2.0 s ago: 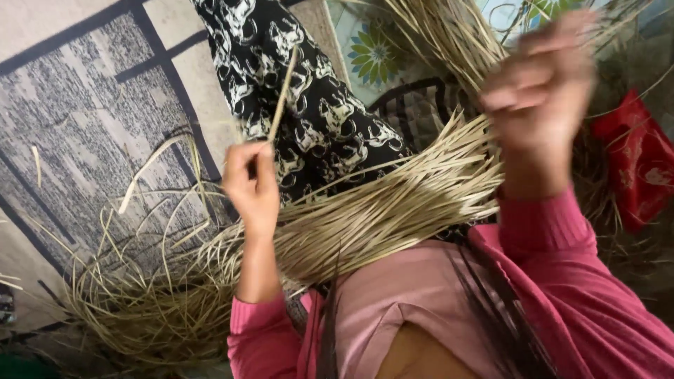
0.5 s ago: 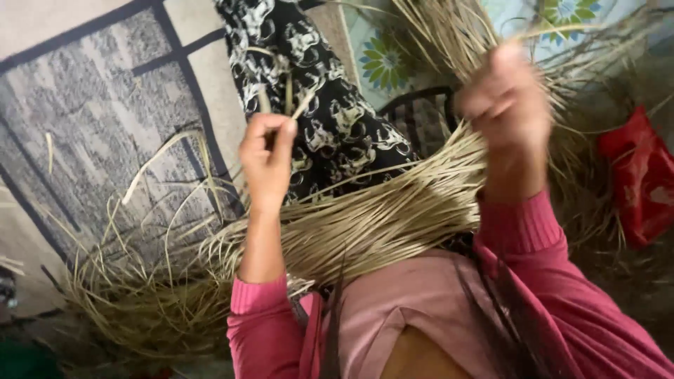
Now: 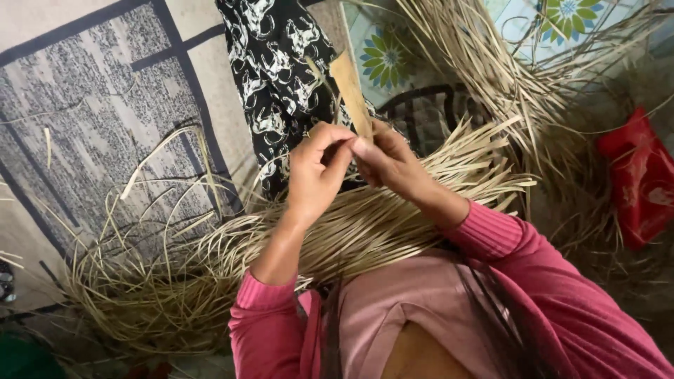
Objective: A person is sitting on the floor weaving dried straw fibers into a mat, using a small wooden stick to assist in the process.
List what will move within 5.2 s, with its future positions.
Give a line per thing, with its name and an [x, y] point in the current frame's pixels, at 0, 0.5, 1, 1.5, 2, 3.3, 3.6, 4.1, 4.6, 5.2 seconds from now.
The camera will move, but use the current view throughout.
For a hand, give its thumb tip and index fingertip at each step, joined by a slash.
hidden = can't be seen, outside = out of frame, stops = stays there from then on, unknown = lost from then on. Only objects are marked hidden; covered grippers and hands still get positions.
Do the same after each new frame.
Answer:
flat wooden stick: [352, 97] [516, 35] [323, 105] [388, 54] hidden hidden [353, 113] [475, 12] [357, 93] [350, 100]
single dried straw strip: [333, 100] [242, 79] [336, 150] [337, 140] [232, 40] [383, 72] [375, 94] [362, 130] [395, 107] [394, 121]
left hand: [355, 141]/[357, 140] [232, 121]/[204, 109] [318, 157]/[331, 150] [275, 163]/[286, 160] [209, 123]/[207, 113] [228, 122]/[227, 109] [348, 145]/[337, 145] [295, 168]/[302, 158] [359, 153]/[360, 157] [353, 155]/[357, 156]
right hand: [360, 143]/[357, 137] [461, 83]/[470, 79] [338, 152]/[339, 163] [413, 95]/[408, 118] [445, 88]/[468, 48] [589, 25]/[574, 4] [377, 156]/[363, 147] [467, 70]/[457, 86] [369, 149]/[372, 143] [357, 151]/[360, 150]

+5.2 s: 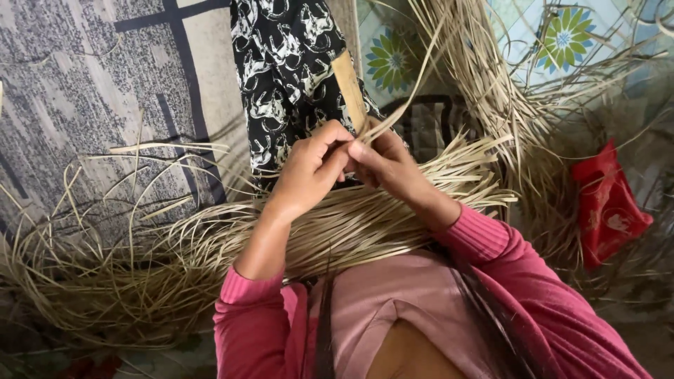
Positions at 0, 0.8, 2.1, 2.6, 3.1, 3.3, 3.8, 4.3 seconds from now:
flat wooden stick: [351, 93] [393, 76] [366, 74] [373, 65] [353, 95] [316, 144] [305, 83] [296, 183]
single dried straw strip: [392, 118] [348, 136] [356, 57] [397, 85] [64, 100] [132, 88] [269, 109] [170, 144]
left hand: [348, 148]/[352, 150] [291, 148]/[295, 153] [332, 141]/[336, 128] [335, 146]/[344, 133] outside [40, 87]/[30, 82] [157, 90]/[159, 83] [44, 144]/[27, 157]
right hand: [353, 144]/[356, 145] [409, 109]/[410, 145] [373, 125]/[359, 129] [386, 117]/[372, 121] [355, 143]/[349, 140] [335, 181]/[329, 173] [317, 139]/[312, 138] [322, 183]/[322, 208]

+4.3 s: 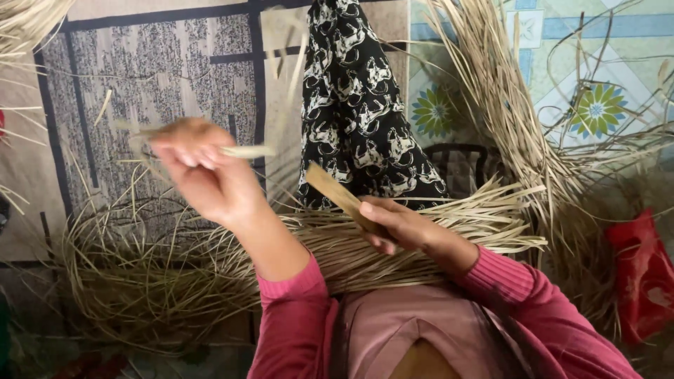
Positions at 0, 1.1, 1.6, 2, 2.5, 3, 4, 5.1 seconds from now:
flat wooden stick: [342, 198] [488, 80] [455, 108] [396, 135] [469, 110] [451, 113] [497, 131] [401, 143]
single dried straw strip: [247, 151] [401, 142] [460, 133] [436, 148] [394, 167] [422, 165] [430, 175] [432, 166]
left hand: [156, 137]/[148, 144] [221, 200]/[228, 203] [407, 178]/[411, 170] [375, 165]/[384, 161] [379, 174]/[386, 164] [401, 180]/[396, 172] [400, 188]/[398, 187] [383, 193]/[387, 193]
right hand: [366, 200]/[361, 224] [471, 114]/[462, 126] [436, 148]/[427, 155] [409, 166]/[397, 175] [456, 146]/[441, 150] [427, 164]/[433, 170] [464, 152]/[464, 158] [412, 183]/[421, 210]

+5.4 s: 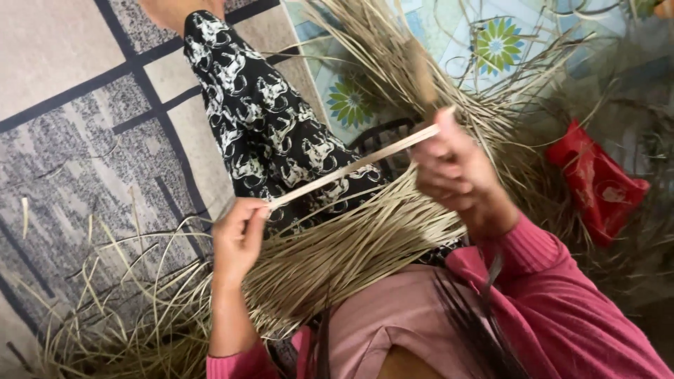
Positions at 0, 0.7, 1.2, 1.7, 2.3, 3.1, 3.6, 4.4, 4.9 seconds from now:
flat wooden stick: [422, 78] [317, 154] [462, 72] [346, 132] [321, 158] [291, 191] [420, 83] [479, 101] [451, 100]
single dried straw strip: [353, 166] [359, 171] [337, 138] [340, 190] [314, 152] [326, 185] [362, 168] [297, 255] [276, 237]
left hand: [266, 207]/[270, 206] [316, 194]/[318, 197] [278, 196]/[279, 198] [318, 204]/[320, 211] [277, 213]/[278, 218] [304, 226]/[307, 233] [282, 231]/[288, 234] outside [150, 350]/[149, 336]
right hand: [437, 104]/[440, 150] [343, 172]/[354, 196] [472, 96]/[454, 137] [360, 164]/[362, 179] [437, 103]/[401, 140] [313, 213]/[323, 232] [440, 107]/[444, 130] [482, 116]/[475, 134] [430, 127]/[437, 116]

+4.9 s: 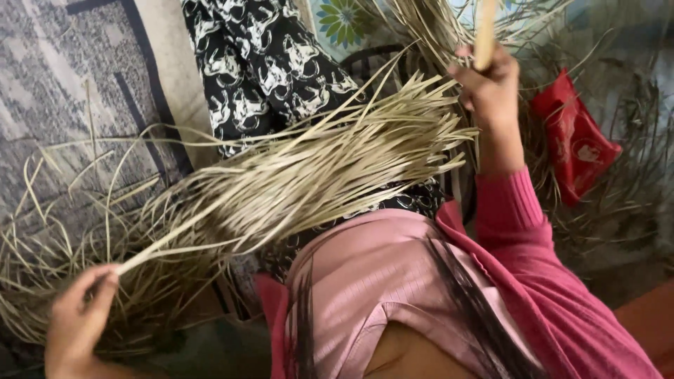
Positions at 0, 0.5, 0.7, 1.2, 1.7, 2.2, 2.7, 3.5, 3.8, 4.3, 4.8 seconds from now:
flat wooden stick: [485, 34] [401, 35] [458, 18] [461, 36] [355, 69] [452, 23] [532, 17] outside outside outside outside
single dried straw strip: [263, 174] [257, 147] [259, 148] hidden hidden hidden hidden hidden hidden hidden hidden
left hand: [114, 282]/[113, 268] [114, 248]/[113, 241] [41, 260]/[50, 251] [116, 216]/[86, 192] [285, 148]/[265, 134] [282, 145]/[261, 112] [348, 56]/[335, 49] [373, 33]/[379, 25] [373, 37]/[377, 32] outside [375, 3]/outside
right hand: [454, 66]/[465, 53] [420, 67]/[413, 49] [479, 60]/[467, 46] [455, 91]/[468, 75] [359, 110]/[378, 104] [416, 65]/[420, 73] [506, 39]/[507, 59] [462, 5]/[468, 4] outside [374, 29]/[382, 24] outside

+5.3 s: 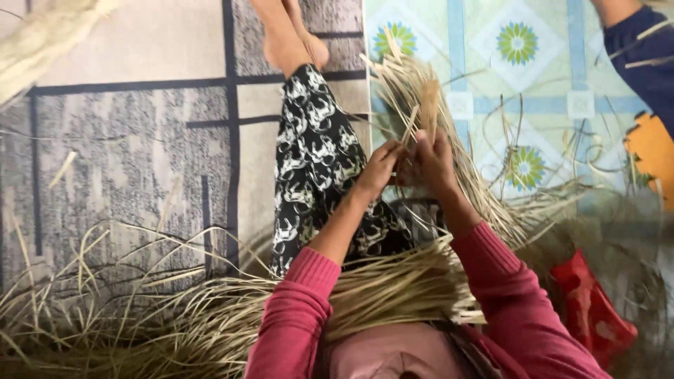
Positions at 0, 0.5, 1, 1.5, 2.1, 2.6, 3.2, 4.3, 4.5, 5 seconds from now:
flat wooden stick: [429, 109] [412, 111] [427, 115] outside [426, 126] [432, 150] hidden [396, 120] [372, 133] [356, 181]
single dried straw strip: [408, 132] [434, 124] [440, 140] [425, 118] [445, 143] [403, 95] [455, 142] [410, 139] [407, 129] [385, 180]
left hand: [406, 148]/[410, 152] [413, 140]/[415, 144] [425, 154]/[435, 149] [409, 138]/[415, 145] [417, 147]/[419, 148] [407, 124]/[417, 121] [254, 154]/[263, 142] [379, 171]/[378, 177] [372, 175]/[374, 180] [348, 223]/[351, 231]
right hand: [422, 139]/[418, 144] [425, 132]/[419, 155] [442, 136]/[441, 165] [643, 107]/[612, 128] [444, 135]/[446, 161] [459, 171]/[421, 174] [616, 121]/[606, 139] [388, 161]/[389, 162] [377, 169]/[372, 174] [378, 205]/[393, 240]

